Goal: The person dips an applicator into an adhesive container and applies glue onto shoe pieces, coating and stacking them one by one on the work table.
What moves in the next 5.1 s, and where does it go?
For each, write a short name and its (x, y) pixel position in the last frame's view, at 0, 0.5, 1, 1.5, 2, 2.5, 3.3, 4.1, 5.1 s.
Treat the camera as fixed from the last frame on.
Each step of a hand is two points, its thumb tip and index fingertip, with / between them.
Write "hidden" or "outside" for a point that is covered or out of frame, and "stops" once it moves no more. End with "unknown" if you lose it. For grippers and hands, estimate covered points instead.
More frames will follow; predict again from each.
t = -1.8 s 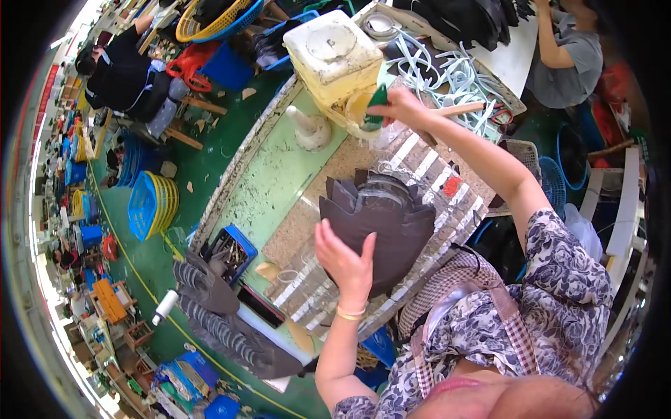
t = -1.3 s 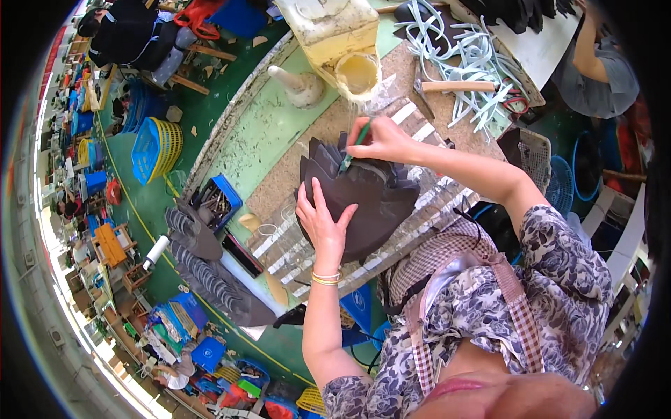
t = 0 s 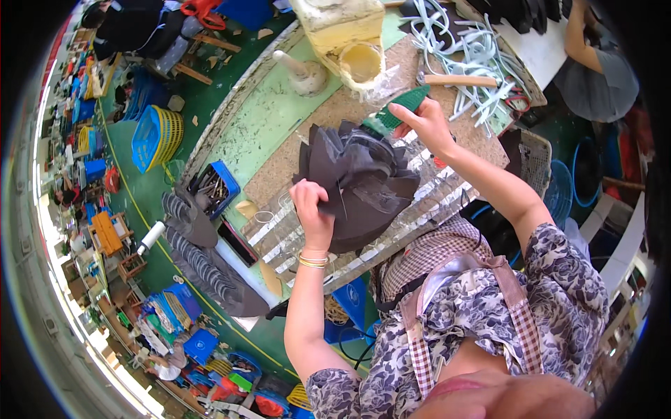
green glue brush: (396, 111) (388, 135) (382, 120) (420, 82) (394, 148) (405, 141) (374, 132) (415, 122) (393, 157)
dark brown shoe piece: (364, 205) (343, 216) (204, 237) (204, 237) (204, 237) (204, 237) (204, 237) (204, 237) hidden
dark brown shoe piece: hidden hidden (352, 200) (352, 200) (352, 200) (352, 200) (352, 200) (370, 207) (217, 243)
left hand: (335, 194)/(320, 193) (294, 212)/(283, 215) (193, 233)/(172, 250) (359, 185)/(321, 159) (348, 202)/(313, 171) (334, 202)/(307, 173) (345, 197)/(313, 168) (342, 207)/(336, 207) (208, 243)/(202, 248)
right hand: (389, 108)/(390, 114) (385, 140)/(385, 140) (378, 124)/(378, 120) (413, 87)/(411, 86) (392, 146)/(392, 146) (394, 153)/(395, 147) (364, 136)/(368, 142) (410, 125)/(407, 133) (391, 150)/(395, 148)

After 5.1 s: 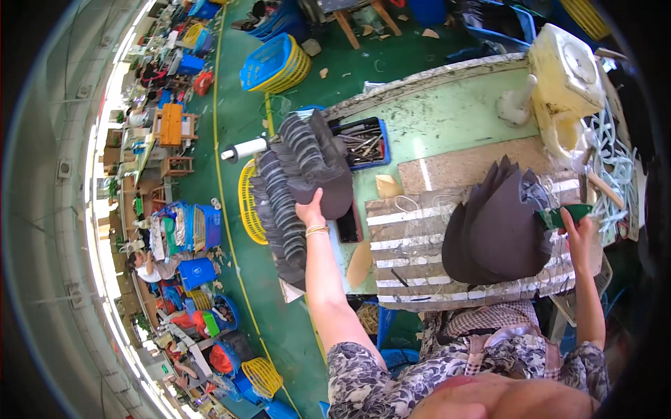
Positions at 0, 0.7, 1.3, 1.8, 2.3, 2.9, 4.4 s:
green glue brush: (563, 216) (578, 127) (552, 181) (565, 224) (558, 231) (571, 178) (560, 204)
dark brown shoe piece: (327, 193) (367, 179) (367, 179) (367, 179) (367, 179) (367, 179) hidden
dark brown shoe piece: (501, 233) (501, 233) (501, 233) (501, 233) (501, 233) (501, 233) (323, 200)
left hand: (321, 187)/(306, 188) (508, 207)/(489, 171) (518, 229)/(507, 191) (507, 223)/(495, 187) (496, 213)/(490, 183) (506, 219)/(499, 182) (315, 203)/(303, 198)
right hand: (567, 210)/(565, 210) (577, 125)/(576, 127) (554, 188)/(550, 186) (560, 220)/(558, 215) (553, 232)/(552, 229) (566, 179)/(562, 185) (558, 199)/(559, 206)

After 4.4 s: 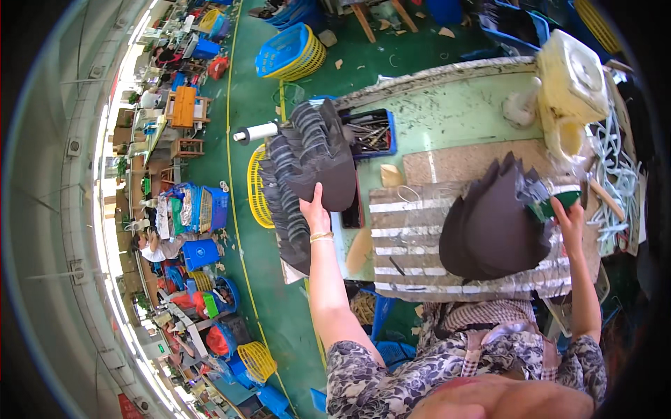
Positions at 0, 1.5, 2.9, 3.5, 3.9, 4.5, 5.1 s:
green glue brush: (556, 203) (564, 225) (570, 179) (554, 153) (555, 203) (556, 210) (580, 135)
dark brown shoe piece: (329, 182) (373, 172) (373, 172) (373, 172) (373, 172) hidden hidden
dark brown shoe piece: (498, 230) (498, 230) (498, 230) (498, 230) (500, 238) (369, 186) (342, 175)
left hand: (322, 184)/(311, 179) (509, 221)/(496, 185) (500, 213)/(492, 183) (505, 210)/(497, 184) (500, 223)/(500, 219) (374, 192)/(361, 184) (358, 164)/(325, 158)
right hand: (554, 199)/(555, 206) (561, 220)/(559, 217) (562, 181)/(559, 182) (553, 155)/(553, 159) (556, 205)/(554, 207) (553, 207)/(552, 212) (577, 135)/(577, 134)

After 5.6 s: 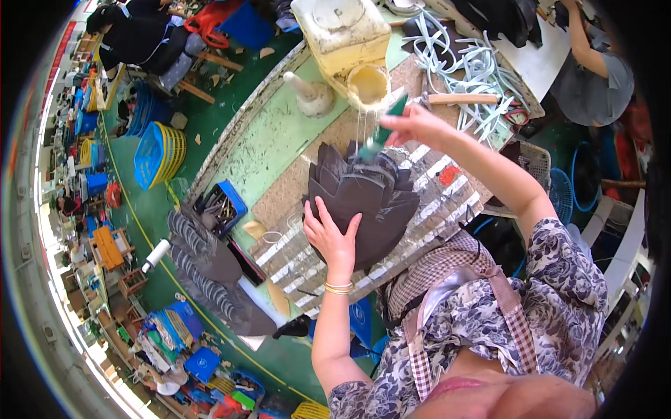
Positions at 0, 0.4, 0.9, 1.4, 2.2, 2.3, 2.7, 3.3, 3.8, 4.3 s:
green glue brush: (384, 128) (374, 163) (416, 194) (409, 206) (404, 138) (394, 147) (387, 171) (403, 139) (380, 79) (382, 159)
dark brown shoe piece: (364, 221) (364, 221) (364, 221) (364, 221) (372, 227) (369, 231) (370, 240) (223, 266) (228, 270) (228, 270)
left hand: (357, 217)/(317, 199) (361, 221)/(323, 198) (347, 222)/(319, 198) (338, 222)/(310, 201) (347, 227)/(339, 224) (348, 233)/(345, 231) (337, 241)/(332, 243) (214, 274)/(199, 288) (365, 209)/(323, 192) (362, 215)/(326, 193)
right hand: (381, 122)/(380, 127) (374, 169)/(378, 163) (406, 196)/(408, 190) (399, 216)/(401, 209) (395, 144)/(395, 147) (390, 153)/(390, 157) (384, 174)/(389, 176) (395, 139)/(399, 143) (376, 82)/(379, 85) (382, 163)/(385, 160)

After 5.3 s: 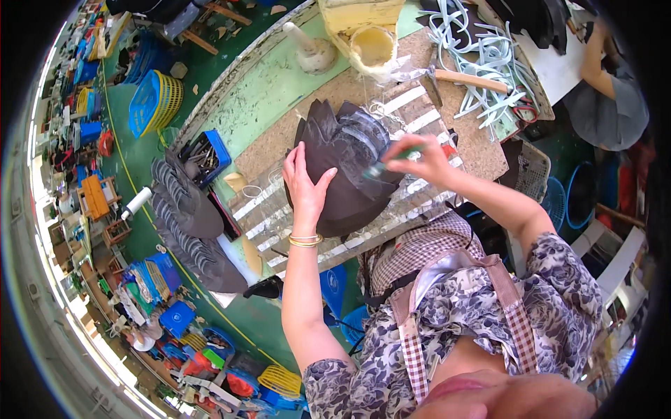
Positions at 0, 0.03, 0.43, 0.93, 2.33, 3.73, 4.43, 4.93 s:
green glue brush: (391, 160) (383, 149) (375, 123) (405, 137) (428, 118) (416, 140) (345, 120) (407, 96)
dark brown shoe piece: (347, 186) (347, 186) (347, 186) (347, 186) (212, 224) (213, 216) stops
left hand: (335, 171)/(308, 142) (337, 171)/(307, 142) (343, 170)/(305, 140) (345, 165)/(302, 138) (202, 232)/(195, 235) (353, 172)/(308, 139) (344, 169)/(314, 139) (350, 167)/(318, 135)
right hand: (390, 174)/(393, 168) (377, 162)/(380, 156) (371, 116)/(373, 122) (409, 127)/(405, 133) (425, 111)/(423, 112) (411, 129)/(409, 130) (347, 119)/(356, 119) (401, 100)/(401, 106)

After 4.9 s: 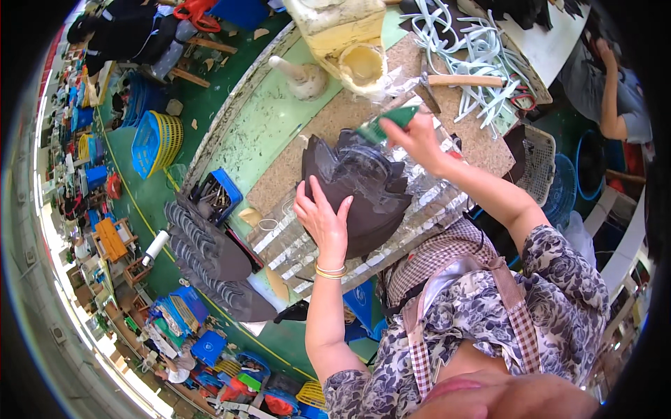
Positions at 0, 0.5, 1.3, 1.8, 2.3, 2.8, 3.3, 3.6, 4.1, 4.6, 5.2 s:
green glue brush: (387, 124) (405, 122) (403, 149) (381, 45) (374, 142) (409, 151) (378, 184) (362, 170) (388, 129) (387, 153) (399, 162)
dark brown shoe piece: (355, 205) (363, 209) (241, 277) (236, 262) (236, 262) (236, 262) (236, 262) (236, 262) (236, 262) (236, 262) hidden
dark brown shoe piece: hidden hidden (353, 208) (353, 208) (353, 208) (353, 208) (353, 208) (353, 208) (353, 208) (364, 215) (250, 287)
left hand: (347, 199)/(311, 176) (343, 208)/(338, 207) (241, 284)/(232, 280) (245, 236)/(216, 253) (347, 200)/(307, 183) (348, 201)/(310, 181) (339, 201)/(313, 181) (340, 200)/(314, 180) (345, 197)/(316, 176) (341, 208)/(338, 211) (245, 289)/(235, 287)
right hand: (381, 129)/(384, 134) (399, 128)/(397, 131) (401, 145)/(400, 143) (376, 56)/(378, 48) (367, 140)/(371, 138) (400, 152)/(399, 151) (380, 194)/(379, 184) (364, 175)/(365, 173) (380, 135)/(380, 140) (387, 156)/(387, 158) (395, 163)/(396, 162)

